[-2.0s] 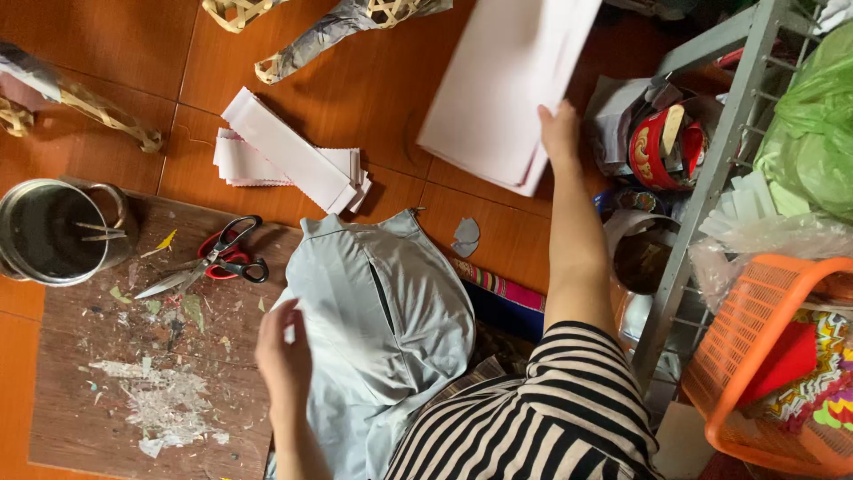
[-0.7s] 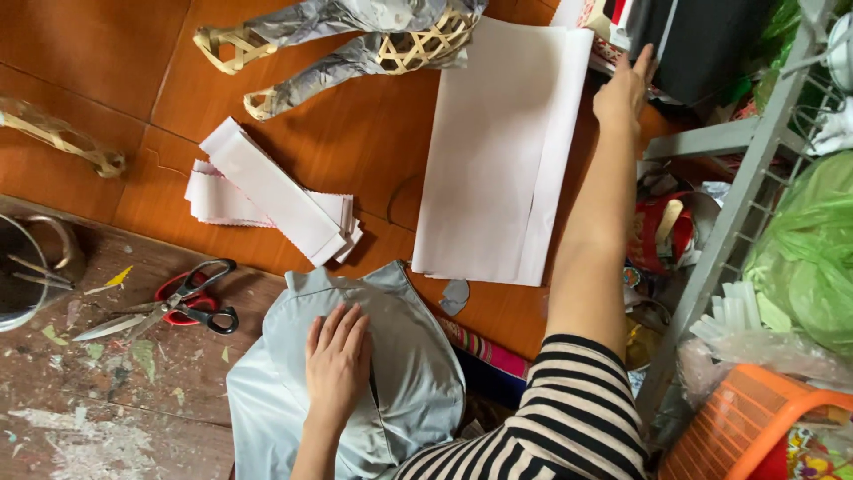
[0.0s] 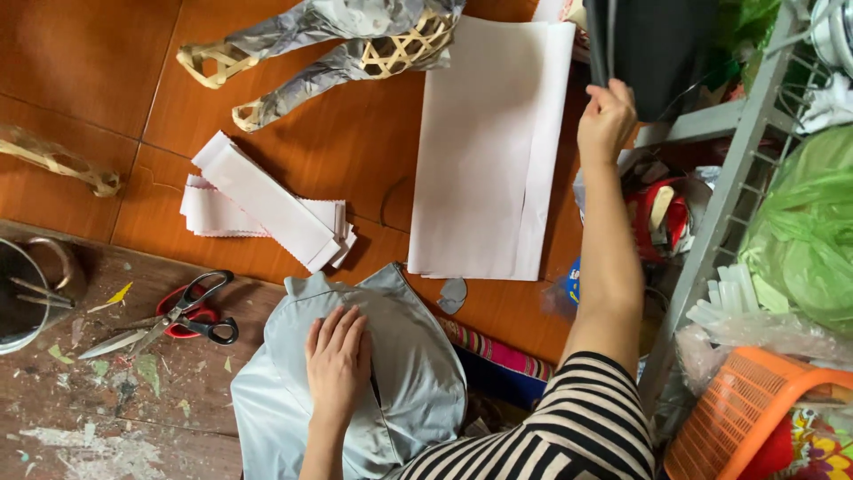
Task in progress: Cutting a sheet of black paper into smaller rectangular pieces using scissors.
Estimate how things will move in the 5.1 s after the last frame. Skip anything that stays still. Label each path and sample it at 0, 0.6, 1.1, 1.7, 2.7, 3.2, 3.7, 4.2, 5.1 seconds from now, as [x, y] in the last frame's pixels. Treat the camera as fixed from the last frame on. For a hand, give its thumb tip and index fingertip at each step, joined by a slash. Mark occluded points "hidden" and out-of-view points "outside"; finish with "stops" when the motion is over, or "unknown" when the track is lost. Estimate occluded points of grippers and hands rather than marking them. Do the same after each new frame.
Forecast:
black paper stack: [653, 53] [532, 50] [474, 119] [440, 165] [471, 194] [482, 194] [478, 197] [470, 197] [522, 220]
left hand: [365, 333]/[361, 316] [368, 334]/[364, 319] [364, 337]/[359, 321] [372, 335]/[368, 319] [401, 239]/[405, 234] [402, 236]/[400, 219] [421, 243]/[427, 227] [415, 229]/[414, 219] [484, 272]/[476, 273]
right hand: [597, 98]/[593, 88] [454, 50]/[441, 49] [410, 191]/[405, 191] [428, 203]/[424, 199] [435, 232]/[434, 225] [436, 226]/[441, 219] [435, 227]/[442, 224] [446, 220]/[439, 228] [589, 286]/[589, 262]

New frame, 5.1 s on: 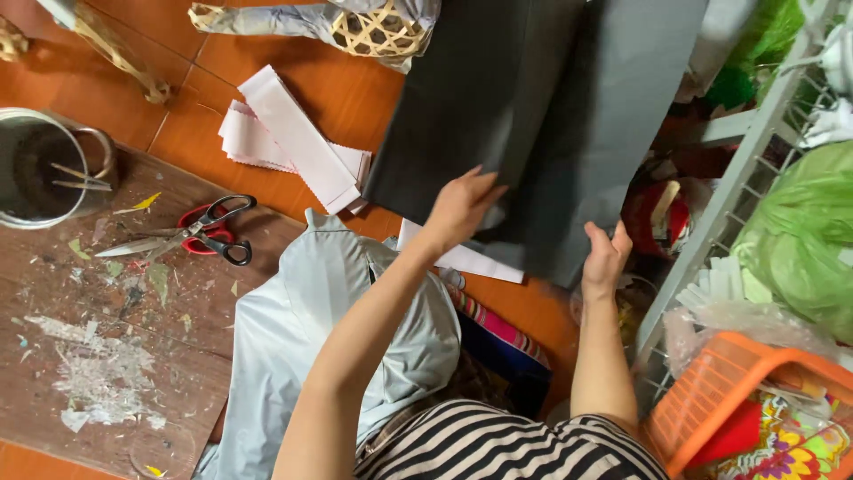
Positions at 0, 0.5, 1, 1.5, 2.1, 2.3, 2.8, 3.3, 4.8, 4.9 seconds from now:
black paper stack: [546, 133] [496, 150] [573, 163] [483, 47] stops
black paper sheet: [546, 133] [557, 94] [260, 256] [114, 336] outside outside outside [264, 339] outside outside
left hand: [502, 187]/[494, 190] [602, 180]/[613, 186] [45, 250]/[75, 251] outside outside outside outside outside outside outside
right hand: [592, 223]/[595, 202] [597, 222]/[602, 202] [593, 200]/[591, 177] [378, 180]/[366, 136] outside outside [153, 326]/[133, 329] [251, 263]/[242, 255] unknown

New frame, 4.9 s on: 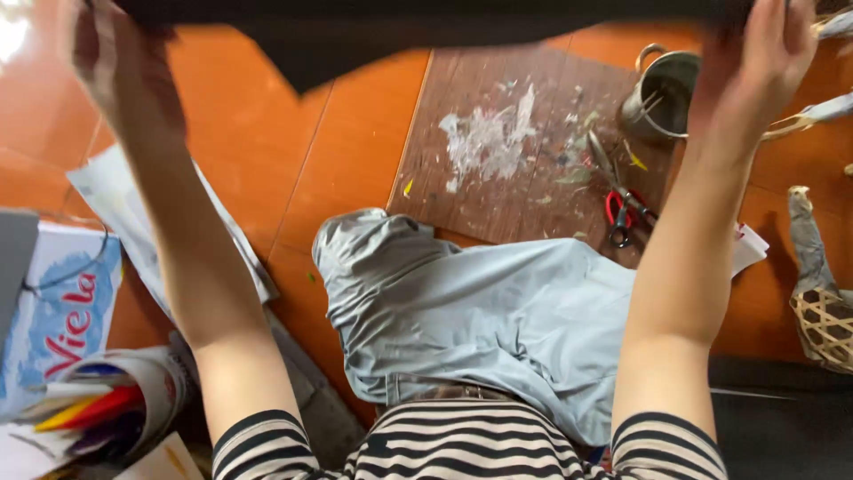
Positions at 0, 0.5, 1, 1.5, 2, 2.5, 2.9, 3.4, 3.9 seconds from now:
black paper sheet: [400, 27] [452, 134] [449, 145] [453, 146] [446, 149] [446, 145] [445, 145] [446, 150] [454, 157]
left hand: [137, 10]/[141, 27] [344, 196]/[339, 204] [334, 175]/[330, 201] [347, 181]/[342, 189] [440, 197]/[441, 168] [474, 223]/[479, 195] [475, 223]/[480, 195] [477, 224]/[482, 194] [467, 219]/[467, 186]
right hand: [750, 38]/[759, 34] [556, 205]/[570, 223] [560, 172]/[563, 191] [560, 165]/[569, 169] [556, 162]/[565, 166] [557, 159]/[566, 164] [560, 156]/[568, 161] [509, 161]/[507, 144] [471, 186]/[481, 152]

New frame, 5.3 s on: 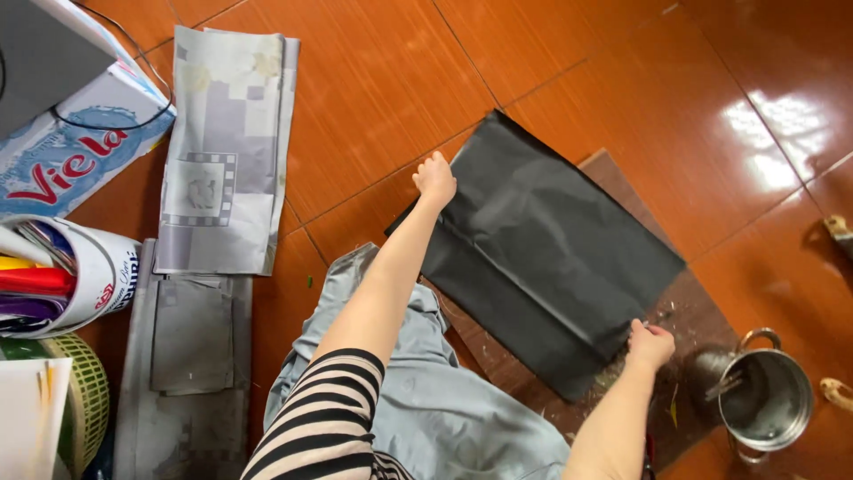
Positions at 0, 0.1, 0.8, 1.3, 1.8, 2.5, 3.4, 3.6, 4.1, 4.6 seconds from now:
black paper sheet: [540, 251] [543, 249] [525, 249] [545, 246] [528, 259] [522, 257] [528, 255] [533, 251] [527, 251] [526, 248]
left hand: [452, 175]/[440, 159] [451, 173]/[441, 158] [456, 154]/[448, 163] [440, 196]/[422, 199] [433, 205]/[422, 207] [434, 199]/[420, 205] [534, 304]/[556, 285] [538, 302]/[561, 283] [511, 245]/[525, 223] [506, 213]/[515, 190]
right hand: [636, 317]/[648, 322] [635, 315]/[643, 319] [647, 318]/[649, 327] [622, 364]/[618, 371] [614, 356]/[609, 371] [610, 348]/[612, 361] [615, 343]/[620, 351] [536, 321]/[553, 307] [561, 356]/[602, 355] [561, 311]/[583, 305]

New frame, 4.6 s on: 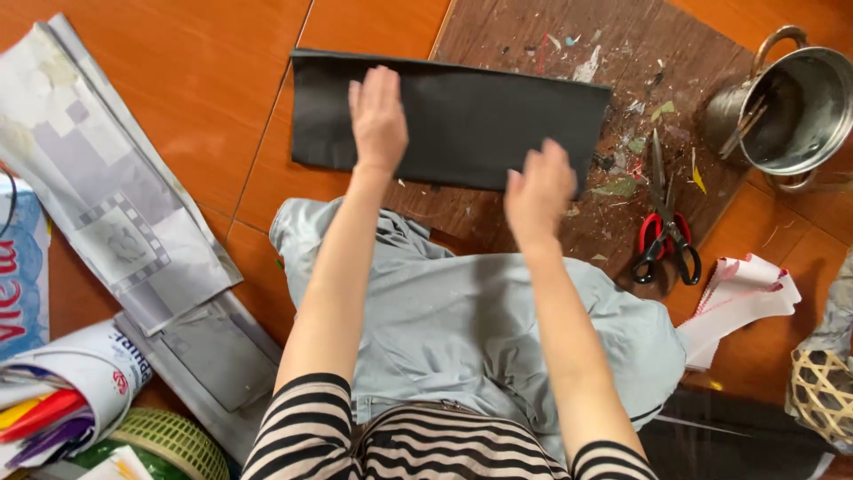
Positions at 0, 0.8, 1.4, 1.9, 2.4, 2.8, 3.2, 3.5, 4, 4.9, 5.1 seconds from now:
black paper sheet: [446, 123] [448, 113] [424, 113] [424, 113] [424, 113] [424, 113] [424, 113] [424, 113] [412, 113] [443, 135] [442, 133]
black-handled scissors: [665, 220] [665, 220] [667, 217] [701, 271] [692, 258] stops
red-handled scissors: [661, 224] [661, 224] [661, 224] [661, 224] [661, 224] [661, 224] [654, 209] [654, 214] [630, 224] [480, 254] [478, 232]
left hand: [397, 101]/[389, 69] [342, 61]/[315, 15] [498, 411]/[518, 392] [479, 458]/[494, 437] [403, 440]/[399, 430] [394, 308]/[402, 302] [448, 199]/[453, 197] [431, 169]/[435, 165] [434, 161]/[431, 165] [466, 178]/[455, 190] [467, 181]/[456, 192]
right hand: [510, 175]/[530, 153] [554, 96]/[595, 60] [641, 256]/[673, 237] [663, 257]/[693, 248] [616, 316]/[635, 296] [619, 268]/[632, 250] [629, 239]/[642, 223] [622, 238]/[646, 216] [603, 238]/[641, 214] [476, 249]/[459, 252] [472, 227]/[459, 236]

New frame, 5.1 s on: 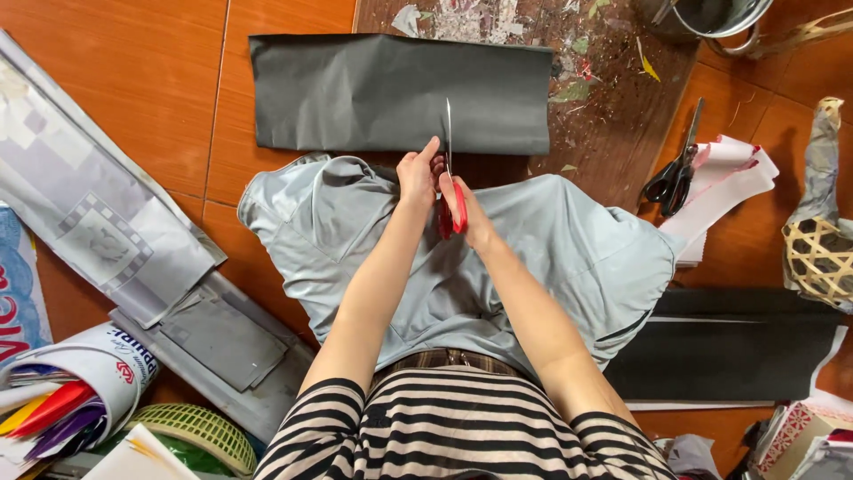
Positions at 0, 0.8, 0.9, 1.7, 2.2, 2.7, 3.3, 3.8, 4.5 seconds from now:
black paper sheet: [400, 95] [404, 101] [401, 103] [356, 105] [433, 97] [435, 99] [429, 109] [424, 113] [410, 111]
red-handled scissors: [449, 176] [447, 159] [448, 140] [443, 108] [544, 151] [441, 184] [435, 173] [431, 152] [441, 97]
left hand: [435, 140]/[428, 154] [426, 137]/[424, 155] [424, 137]/[423, 153] [422, 137]/[424, 146] [422, 131]/[423, 138] [430, 135]/[428, 150] [411, 134]/[412, 146] [408, 140]/[411, 143] [412, 154]/[403, 142]
right hand: [443, 175]/[435, 189] [436, 152]/[436, 168] [441, 139]/[438, 157] [428, 117]/[441, 124] [529, 156]/[523, 168] [436, 180]/[430, 199] [429, 164]/[422, 185] [422, 140]/[420, 160] [422, 102]/[427, 117]

